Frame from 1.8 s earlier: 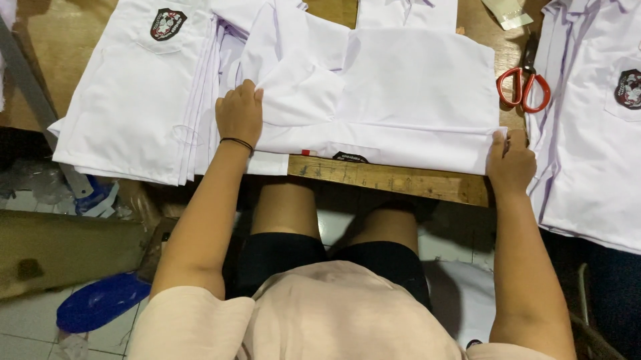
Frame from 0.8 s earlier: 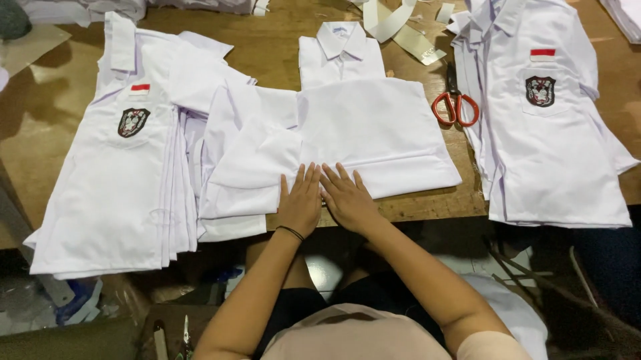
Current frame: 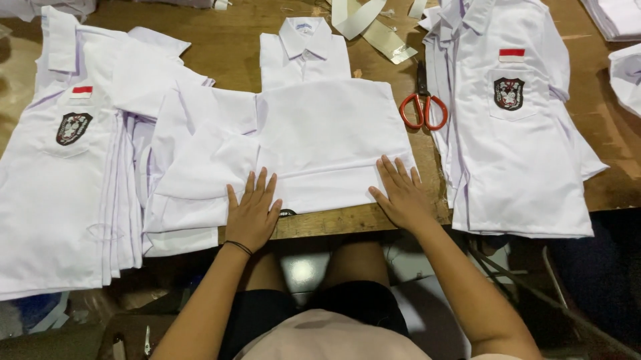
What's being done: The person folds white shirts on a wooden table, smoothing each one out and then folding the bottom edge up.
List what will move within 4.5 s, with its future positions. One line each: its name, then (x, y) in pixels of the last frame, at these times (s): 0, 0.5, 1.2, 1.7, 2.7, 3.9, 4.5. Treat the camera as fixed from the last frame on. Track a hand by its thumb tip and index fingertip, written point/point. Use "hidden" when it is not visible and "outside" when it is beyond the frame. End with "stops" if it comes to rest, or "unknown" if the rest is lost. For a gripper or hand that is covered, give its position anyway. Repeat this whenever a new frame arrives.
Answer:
left hand: (281, 200)/(275, 177) (283, 200)/(277, 175) (260, 197)/(239, 170) (226, 192)/(214, 167) (257, 188)/(244, 164) (251, 214)/(243, 191) (254, 211)/(250, 187)
right hand: (369, 189)/(378, 164) (304, 200)/(305, 174) (346, 186)/(353, 161) (398, 165)/(414, 143) (403, 168)/(413, 145) (395, 186)/(402, 164) (379, 184)/(388, 158)

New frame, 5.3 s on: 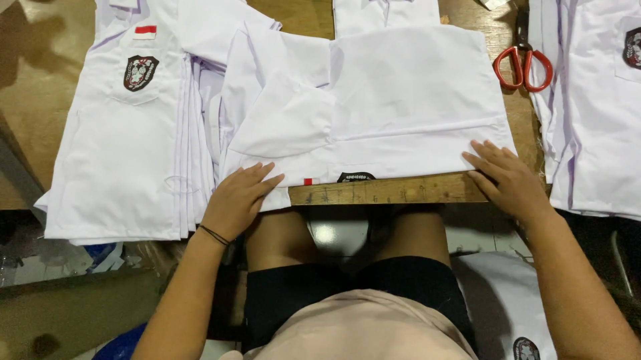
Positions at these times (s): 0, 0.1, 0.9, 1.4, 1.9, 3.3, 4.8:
white school shirt: (363, 105) (360, 106) (359, 127) (361, 131) (361, 141) (354, 148) (355, 145)
left hand: (262, 191)/(281, 176) (248, 190)/(269, 177) (230, 197)/(247, 190) (262, 111)/(252, 91) (259, 54)/(264, 33) (217, 103)/(214, 121) (231, 123)/(234, 97)
right hand: (473, 176)/(463, 153) (490, 174)/(480, 154) (523, 196)/(511, 189) (515, 145)/(514, 138) (486, 94)/(497, 72) (507, 129)/(503, 113) (487, 116)/(483, 98)

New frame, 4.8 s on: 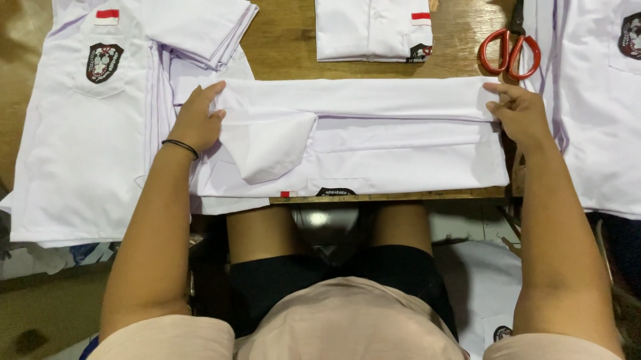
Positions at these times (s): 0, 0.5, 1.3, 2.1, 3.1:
white school shirt: (351, 136) (353, 137) (359, 134) (367, 136) (370, 133)
left hand: (219, 112)/(222, 84) (218, 113)/(213, 80) (274, 166)/(268, 149) (280, 182)/(276, 167) (332, 105)/(316, 82)
right hand: (490, 105)/(486, 85) (513, 96)/(504, 84) (325, 152)/(327, 119) (345, 162)/(338, 152) (396, 99)/(411, 76)

